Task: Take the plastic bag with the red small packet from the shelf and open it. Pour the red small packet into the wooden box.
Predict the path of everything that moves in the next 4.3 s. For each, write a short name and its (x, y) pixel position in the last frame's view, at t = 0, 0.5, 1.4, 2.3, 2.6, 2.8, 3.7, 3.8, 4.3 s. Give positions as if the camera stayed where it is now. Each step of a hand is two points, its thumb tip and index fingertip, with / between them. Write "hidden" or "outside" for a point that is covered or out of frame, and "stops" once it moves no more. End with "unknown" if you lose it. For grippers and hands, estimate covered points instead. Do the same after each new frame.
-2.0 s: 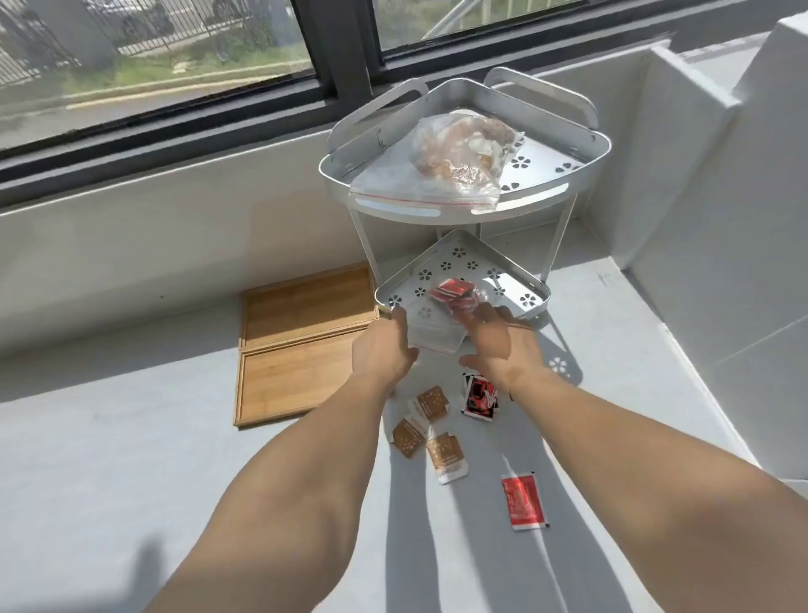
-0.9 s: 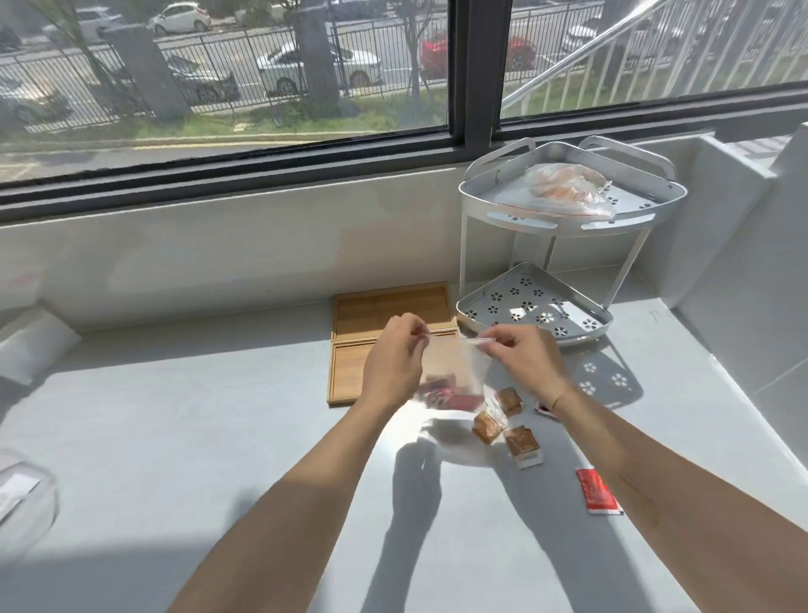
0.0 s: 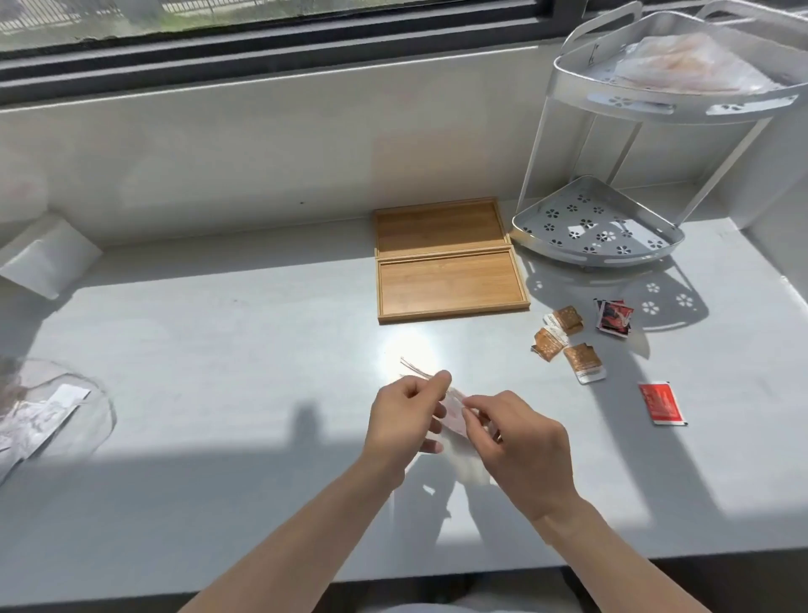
small clear zip bag (red packets' bag): (448, 407) (426, 424) (432, 437) (455, 409) (442, 409) (443, 394) (431, 267) (429, 263) (424, 263)
bunch of red packets: (462, 422) (455, 442) hidden (449, 414) (445, 413) (447, 404) (408, 308) (406, 300) (405, 280)
left hand: (448, 374)/(447, 404) (415, 408)/(412, 423) (423, 417)/(423, 428) (404, 378)/(399, 385) (428, 355)/(422, 367) (423, 344)/(419, 360) (389, 304)/(397, 309) (384, 295)/(388, 299) (372, 243)/(376, 250)
right hand: (467, 415)/(470, 407) (428, 402)/(425, 407) (434, 412)/(444, 423) (510, 367)/(523, 369) (423, 377)/(432, 362) (437, 350)/(438, 357) (469, 231)/(467, 231) (473, 228)/(471, 228) (474, 260)/(475, 260)

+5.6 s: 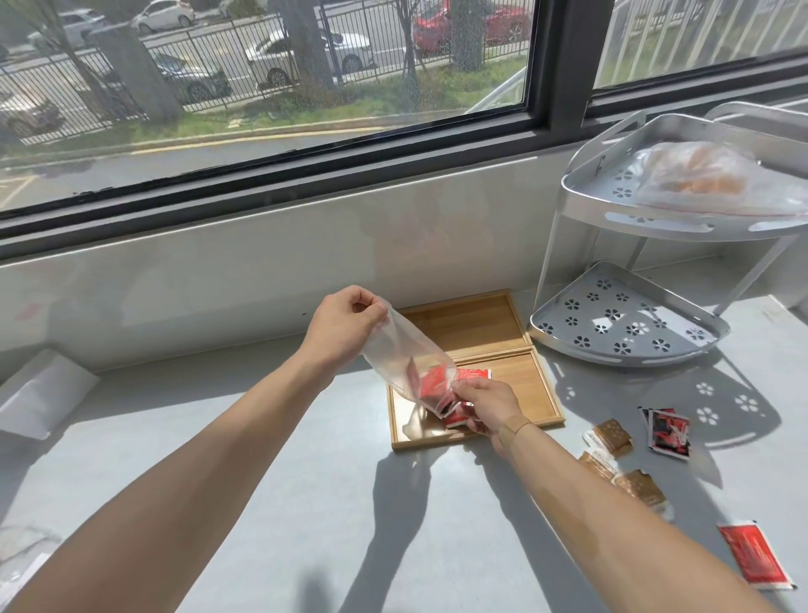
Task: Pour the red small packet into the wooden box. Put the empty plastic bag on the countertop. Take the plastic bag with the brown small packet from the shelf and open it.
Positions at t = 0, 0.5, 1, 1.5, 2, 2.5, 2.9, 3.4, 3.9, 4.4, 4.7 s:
small clear zip bag (red packets' bag): (413, 358) (421, 358) (470, 381) (641, 428) outside outside outside outside outside stops
left hand: (382, 306)/(385, 312) (382, 307)/(385, 314) (416, 361)/(411, 367) (624, 437)/(594, 415) outside outside outside outside outside (760, 257)/(774, 225) (706, 228)/(710, 173)
right hand: (454, 387)/(453, 389) (467, 388)/(465, 392) (531, 382)/(524, 389) (792, 477)/(794, 449) outside outside outside outside outside outside outside

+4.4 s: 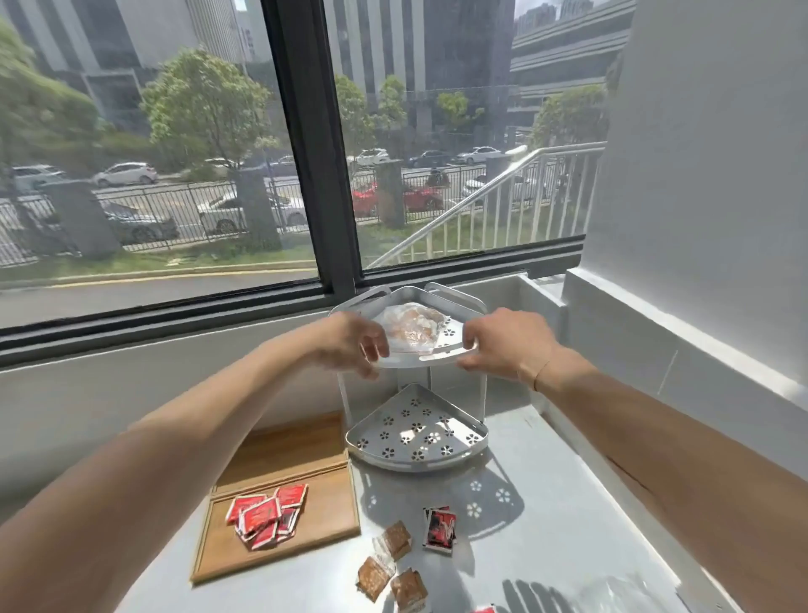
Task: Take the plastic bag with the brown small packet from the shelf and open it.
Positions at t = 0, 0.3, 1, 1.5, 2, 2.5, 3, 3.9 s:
clear zip bag (brown packets' bag): (410, 329) (410, 329) (395, 327) (347, 304) (249, 467) outside outside outside
bunch of brown packets: (413, 327) (413, 327) (405, 330) (360, 326) (260, 489) outside outside hidden
left hand: (377, 378)/(387, 359) (364, 361)/(369, 328) (350, 317)/(352, 325) (270, 258)/(277, 262) (157, 437)/(162, 431) outside outside outside
right hand: (455, 357)/(465, 346) (414, 355)/(422, 325) (421, 313)/(421, 322) (358, 257)/(358, 263) (257, 432)/(258, 425) outside outside outside

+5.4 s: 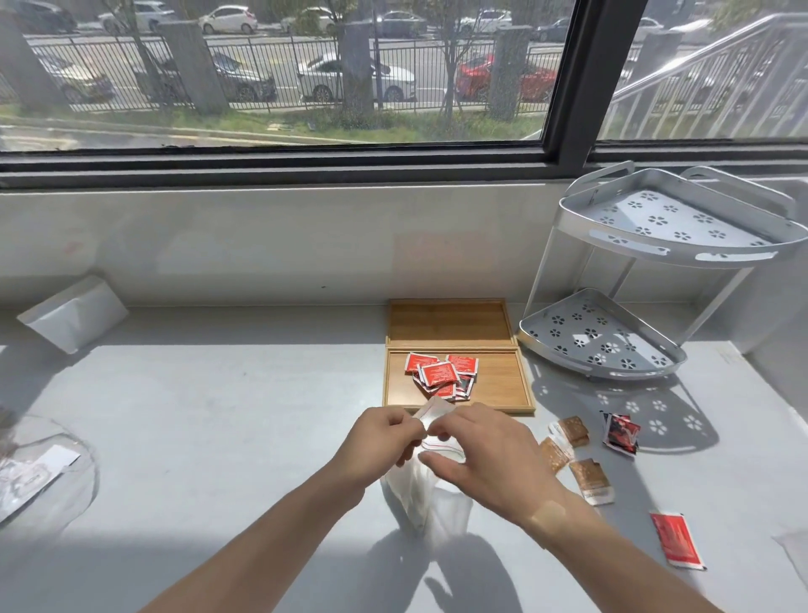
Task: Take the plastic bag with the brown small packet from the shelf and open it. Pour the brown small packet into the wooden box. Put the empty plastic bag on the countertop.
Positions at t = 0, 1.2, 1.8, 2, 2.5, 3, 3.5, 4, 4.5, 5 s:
clear zip bag (brown packets' bag): (419, 468) (421, 329) (429, 297) (427, 291) (422, 269) (423, 259) (457, 288) (560, 404) (765, 549) outside
bunch of brown packets: hidden (402, 356) (416, 319) (427, 318) stops
left hand: (419, 433)/(414, 447) (373, 346)/(379, 353) (396, 275)/(401, 280) (404, 261)/(406, 268) (420, 221)/(418, 229) (415, 207)/(412, 216) (433, 264)/(426, 266) (520, 361)/(516, 378) (701, 450)/(689, 464) (775, 537)/(776, 534)
right hand: (425, 446)/(429, 433) (463, 305)/(462, 306) (472, 315)/(469, 318) (464, 315)/(463, 317) (446, 306)/(445, 305) (451, 297)/(449, 296) (503, 293)/(497, 304) (616, 405)/(612, 410) outside outside

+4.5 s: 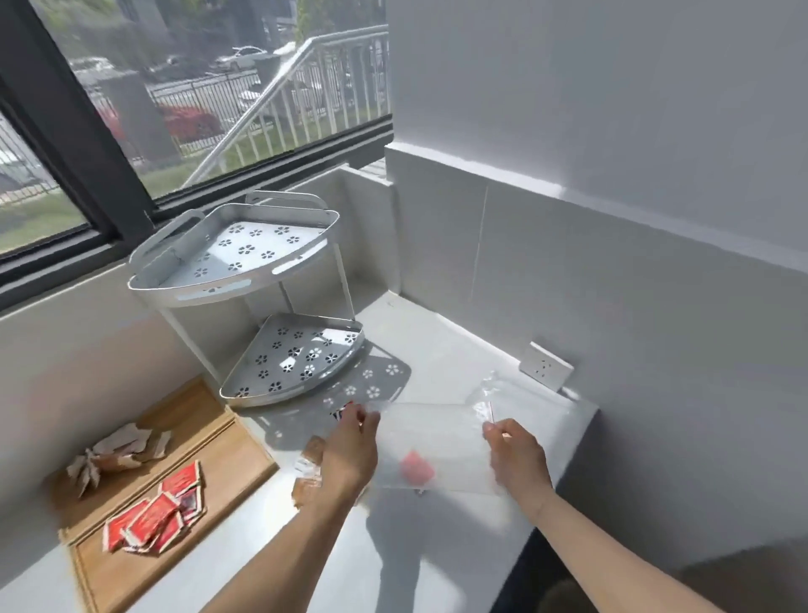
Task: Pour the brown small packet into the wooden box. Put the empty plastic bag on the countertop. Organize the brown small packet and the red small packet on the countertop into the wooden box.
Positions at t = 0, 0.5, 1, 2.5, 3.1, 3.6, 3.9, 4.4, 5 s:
clear zip bag (brown packets' bag): (432, 449) (509, 461) (509, 452) (463, 433) stops
pair of brown and white packets: (309, 470) (309, 470) (309, 470) (311, 465) (310, 464) (316, 453) (307, 475) (245, 538) (94, 522)
brown and white packet: (345, 482) (345, 482) (345, 482) (342, 484) (347, 469) (348, 467) (342, 472) (297, 504) (199, 464)
left hand: (374, 409)/(374, 425) (455, 417)/(456, 413) (456, 407)/(452, 407) (315, 490)/(296, 489) (303, 491)/(298, 481) (310, 463)/(300, 453) (302, 486)/(294, 486) (243, 549)/(232, 542) (84, 534)/(78, 530)
right hand: (493, 426)/(491, 446) (560, 480)/(563, 496) (552, 470)/(565, 496) (350, 489)/(336, 470) (360, 468)/(335, 452) (357, 455)/(348, 458) (354, 459)/(343, 463) (301, 492)/(295, 495) (194, 458)/(196, 455)

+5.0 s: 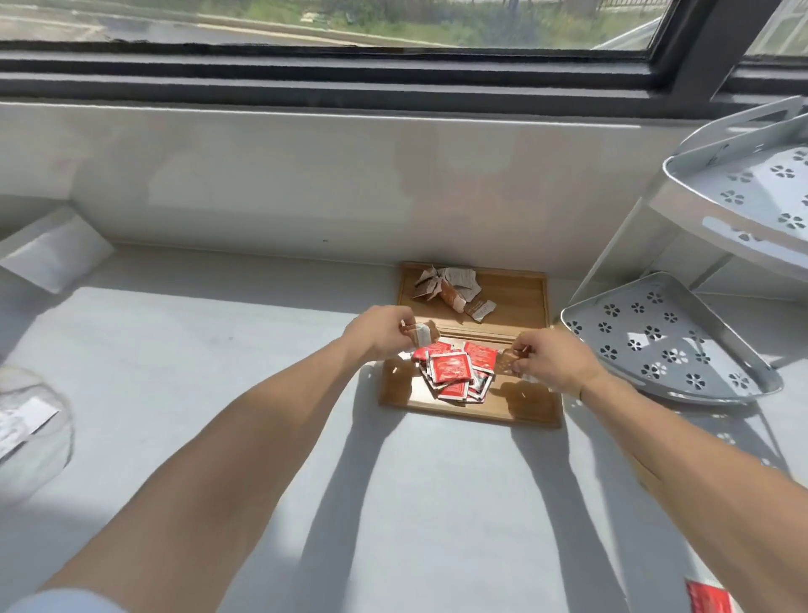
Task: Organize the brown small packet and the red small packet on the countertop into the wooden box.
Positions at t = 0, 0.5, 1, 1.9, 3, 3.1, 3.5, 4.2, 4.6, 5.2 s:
pair of brown and white packets: (422, 334) (437, 309) stops
brown and white packet: (508, 363) (496, 315) (498, 317) stops
red and black packet: (668, 472) (668, 472) (668, 472) (668, 472) (678, 480) (680, 478) (661, 467) (604, 501) (476, 465) (405, 380)
red packet with white edges: (710, 598) (710, 598) (710, 598) (710, 598) (700, 610) (697, 597) (736, 535) (684, 534) (582, 489) (518, 397)
left hand: (415, 338)/(411, 329) (428, 306)/(431, 298) (425, 309)/(414, 289) (507, 465)/(505, 438) (671, 474)/(683, 450) (673, 473)/(683, 452) (657, 461)/(668, 422) (585, 482)/(594, 466) (474, 453)/(476, 442) (406, 371)/(415, 361)
right hand: (511, 357)/(512, 354) (505, 311)/(503, 306) (501, 319)/(509, 304) (669, 512)/(673, 499) outside/(702, 565) (712, 602)/(701, 559) (753, 541)/(745, 519) (709, 528)/(680, 509) (594, 473)/(575, 468) (519, 383)/(507, 377)

